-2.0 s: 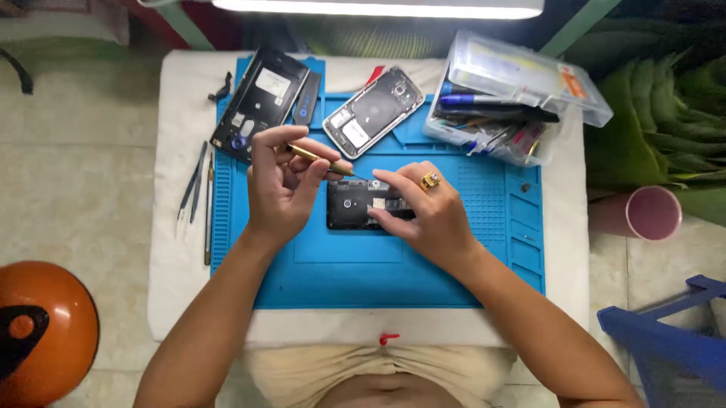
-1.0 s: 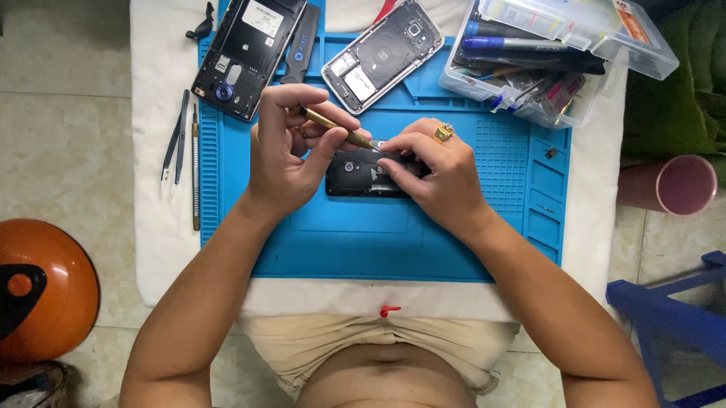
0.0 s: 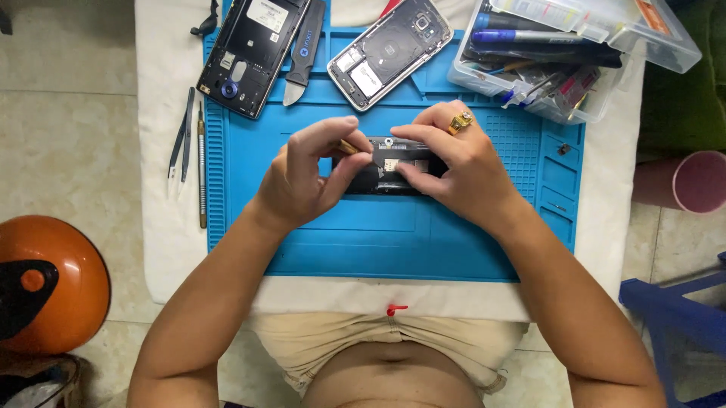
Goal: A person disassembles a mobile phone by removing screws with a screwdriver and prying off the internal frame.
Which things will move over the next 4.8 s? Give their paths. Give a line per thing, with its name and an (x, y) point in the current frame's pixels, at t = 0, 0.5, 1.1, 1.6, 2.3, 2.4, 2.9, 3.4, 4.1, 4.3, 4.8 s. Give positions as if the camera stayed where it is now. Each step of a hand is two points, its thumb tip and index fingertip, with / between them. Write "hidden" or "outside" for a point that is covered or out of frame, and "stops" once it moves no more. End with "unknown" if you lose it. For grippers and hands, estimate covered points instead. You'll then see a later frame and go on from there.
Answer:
left hand: (369, 157)/(353, 124) (395, 181)/(398, 157) (409, 195)/(428, 193) (403, 186)/(432, 174) (406, 187)/(427, 175) (404, 185)/(431, 179) (407, 190)/(431, 185) (406, 188)/(436, 182) (407, 184)/(440, 172) (410, 186)/(437, 178) (415, 197)/(438, 181)
right hand: (398, 157)/(395, 131) (392, 193)/(384, 141) (385, 190)/(382, 141) (386, 193)/(385, 144) (387, 191)/(384, 144) (386, 192)/(386, 146) (387, 192)/(385, 143) (385, 189)/(386, 145) (384, 189)/(386, 145) (381, 191)/(384, 143) (377, 191)/(386, 143)

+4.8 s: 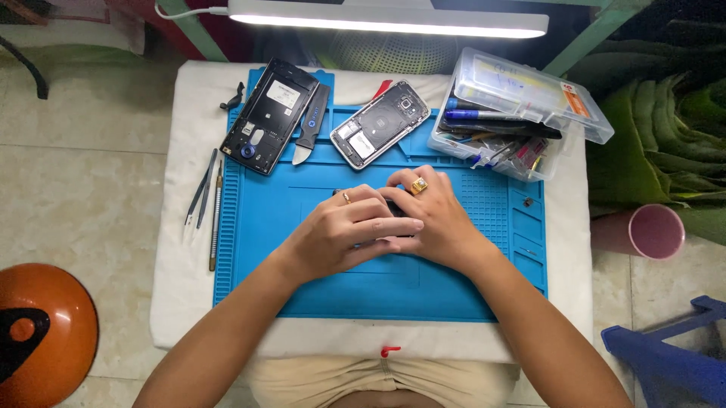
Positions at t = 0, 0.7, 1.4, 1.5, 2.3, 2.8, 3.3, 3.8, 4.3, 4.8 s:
black phone with back cover removed: (386, 212) (386, 212) (386, 212) (386, 212) (380, 211) (391, 205) (407, 208) (407, 207) (370, 182) hidden
silver-framed phone with back cover removed: (380, 125) (380, 125) (380, 125) (380, 125) (380, 125) (380, 125) (380, 125) (361, 127) (322, 118) (329, 132)
gold precision screwdriver: hidden hidden hidden hidden (257, 209) (254, 222) (252, 236) stops
left hand: (403, 239)/(421, 225) (398, 231)/(422, 218) (396, 230)/(408, 226) (391, 220)/(410, 206) (267, 200)/(276, 181) (305, 201)/(312, 179) (370, 167)/(362, 120) (354, 165)/(340, 104) (321, 166)/(279, 110) (327, 175)/(289, 123)
right hand: (371, 237)/(378, 196) (375, 237)/(376, 197) (377, 236)/(378, 195) (378, 239)/(378, 195) (376, 237)/(381, 181) (395, 192)/(391, 173) (410, 191)/(401, 172) (407, 193)/(398, 168) (368, 171)/(364, 138) (343, 109)/(341, 96)

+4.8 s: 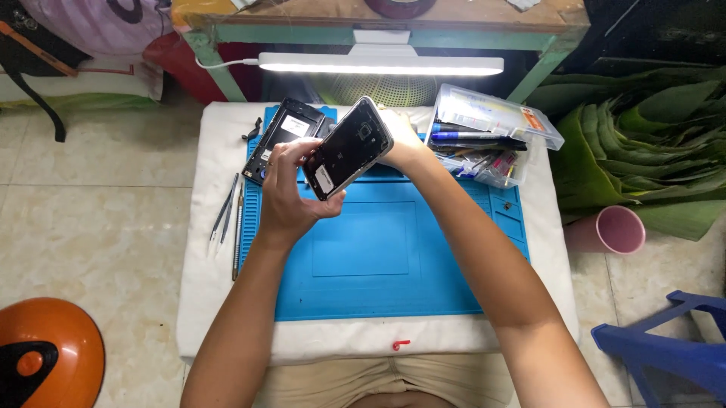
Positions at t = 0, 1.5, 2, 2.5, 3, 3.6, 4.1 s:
silver-framed phone with back cover removed: (347, 148) (387, 240) (388, 225) (388, 219) (377, 218) (373, 220) (377, 235)
gold precision screwdriver: (289, 233) (289, 233) (286, 216) (328, 222) (322, 231) (322, 231) (323, 244)
left hand: (345, 185)/(315, 142) (279, 218)/(257, 228) (260, 189)/(251, 215) (331, 176)/(339, 194) (354, 199)/(354, 204) (353, 198)/(354, 198) (359, 211)/(373, 202)
right hand: (351, 134)/(348, 124) (381, 225)/(376, 215) (382, 203)/(374, 200) (392, 190)/(383, 192) (398, 185)/(383, 197) (364, 376)/(338, 343) outside

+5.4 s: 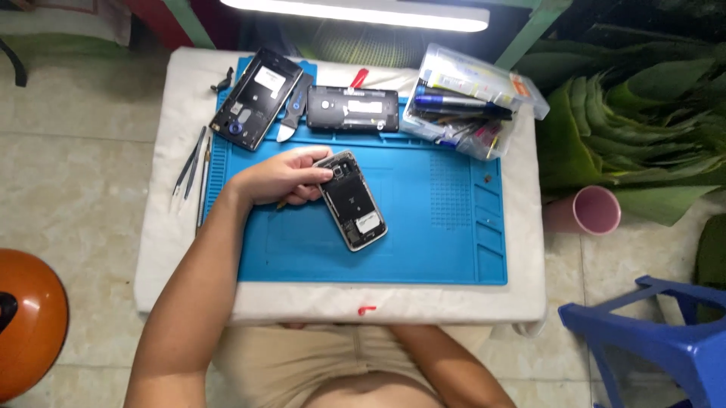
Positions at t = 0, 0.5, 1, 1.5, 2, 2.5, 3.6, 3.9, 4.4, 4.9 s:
silver-framed phone with back cover removed: (351, 201) (354, 191) (352, 209) (371, 205) stops
gold precision screwdriver: (287, 198) (281, 202) (289, 167) (329, 136) (324, 138) (330, 143) (336, 145) stops
left hand: (329, 176)/(350, 160) (326, 170)/(329, 174) (309, 171)/(307, 166) (334, 148)/(324, 147) (337, 157)/(327, 117) (337, 158)/(335, 120) (338, 161)/(349, 124) (337, 161)/(349, 124) (339, 163)/(351, 127) (338, 158)/(346, 120)
right hand: (318, 399)/(318, 386) outside/(325, 400) (354, 239)/(348, 179) (365, 227)/(359, 178) (359, 216)/(354, 169) (358, 216)/(353, 168) (360, 221)/(357, 172) (358, 220)/(356, 171) stops

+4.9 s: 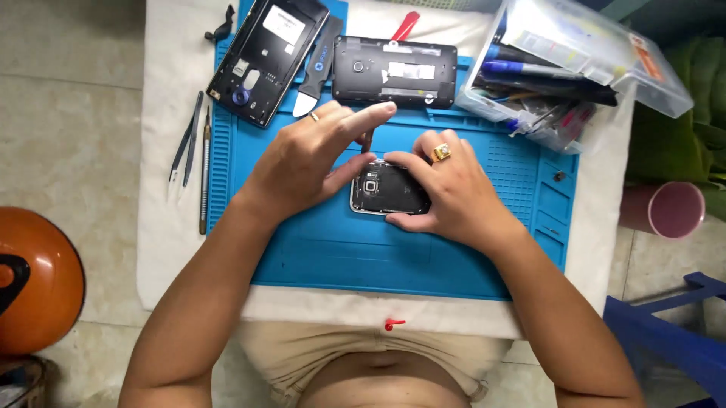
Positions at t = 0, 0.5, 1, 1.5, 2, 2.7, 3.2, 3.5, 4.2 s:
gold precision screwdriver: (369, 137) (364, 135) (337, 105) (354, 120) (373, 137) (386, 151) stops
left hand: (369, 152)/(385, 106) (371, 151)/(378, 109) (350, 122)/(339, 108) (370, 145)/(347, 77) (378, 158)/(383, 114) (387, 159)/(407, 129) (378, 153)/(405, 122) (377, 158)/(404, 120) (394, 160)/(400, 127)

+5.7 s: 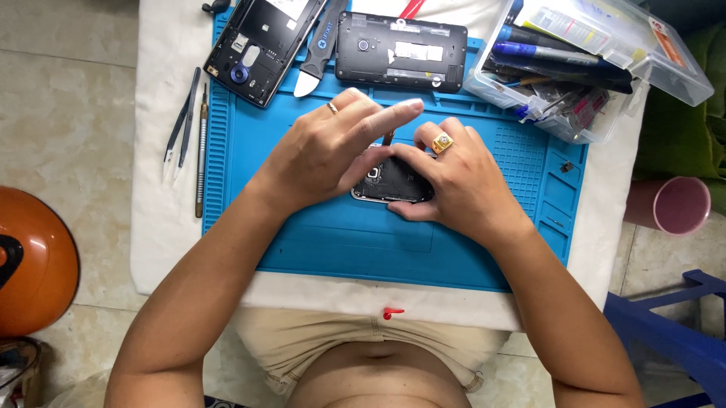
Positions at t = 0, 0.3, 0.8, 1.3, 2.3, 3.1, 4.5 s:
gold precision screwdriver: (389, 135) (388, 130) (386, 132) (341, 80) (374, 121) hidden hidden
left hand: (392, 145)/(411, 107) (385, 146)/(407, 98) (394, 148)/(402, 103) (356, 104)/(354, 68) (380, 147)/(386, 91) (392, 163)/(418, 134) (397, 154)/(428, 128)
right hand: (387, 206)/(392, 146) (387, 205)/(392, 147) (389, 204)/(386, 145) (388, 205)/(391, 148) (395, 194)/(402, 130) (395, 192)/(414, 151) (395, 193)/(413, 141)

